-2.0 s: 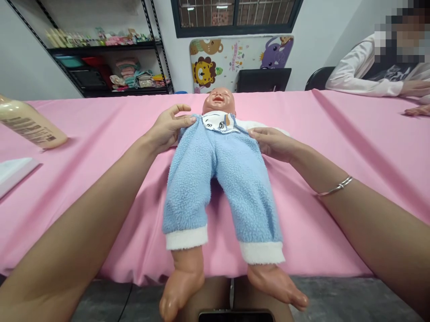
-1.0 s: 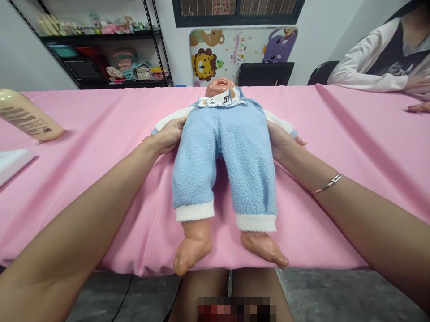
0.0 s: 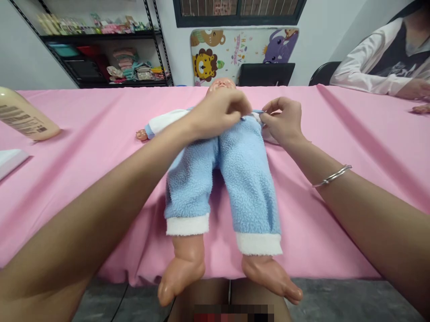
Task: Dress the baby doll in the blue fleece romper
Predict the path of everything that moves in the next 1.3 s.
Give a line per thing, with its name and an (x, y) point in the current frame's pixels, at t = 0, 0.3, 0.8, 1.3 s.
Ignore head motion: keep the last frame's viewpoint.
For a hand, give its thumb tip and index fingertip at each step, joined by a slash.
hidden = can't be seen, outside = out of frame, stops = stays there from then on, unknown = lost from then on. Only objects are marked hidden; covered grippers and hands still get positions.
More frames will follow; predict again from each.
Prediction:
left hand: (229, 117)/(245, 117) (242, 119)/(256, 110) (242, 118)/(254, 94) (249, 119)/(255, 84)
right hand: (255, 117)/(261, 113) (253, 118)/(258, 106) (289, 121)/(289, 105) unknown

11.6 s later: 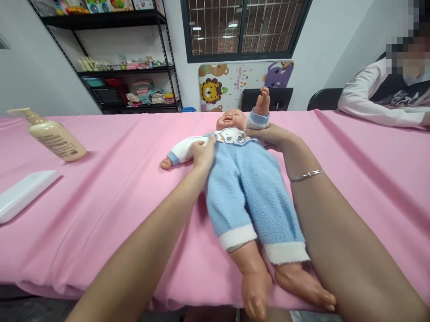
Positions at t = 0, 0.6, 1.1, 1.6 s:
baby doll: (239, 165) (217, 162) (218, 162) (224, 158)
blue fleece romper: (247, 183) (218, 184) (218, 184) (228, 177)
left hand: (211, 135)/(207, 143) (183, 145)/(176, 144) (184, 150)/(181, 152) (196, 158)/(190, 163)

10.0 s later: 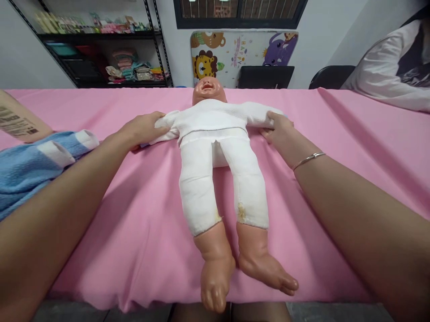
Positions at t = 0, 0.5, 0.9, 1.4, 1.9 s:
left hand: (171, 128)/(160, 117) (188, 137)/(190, 125) unknown

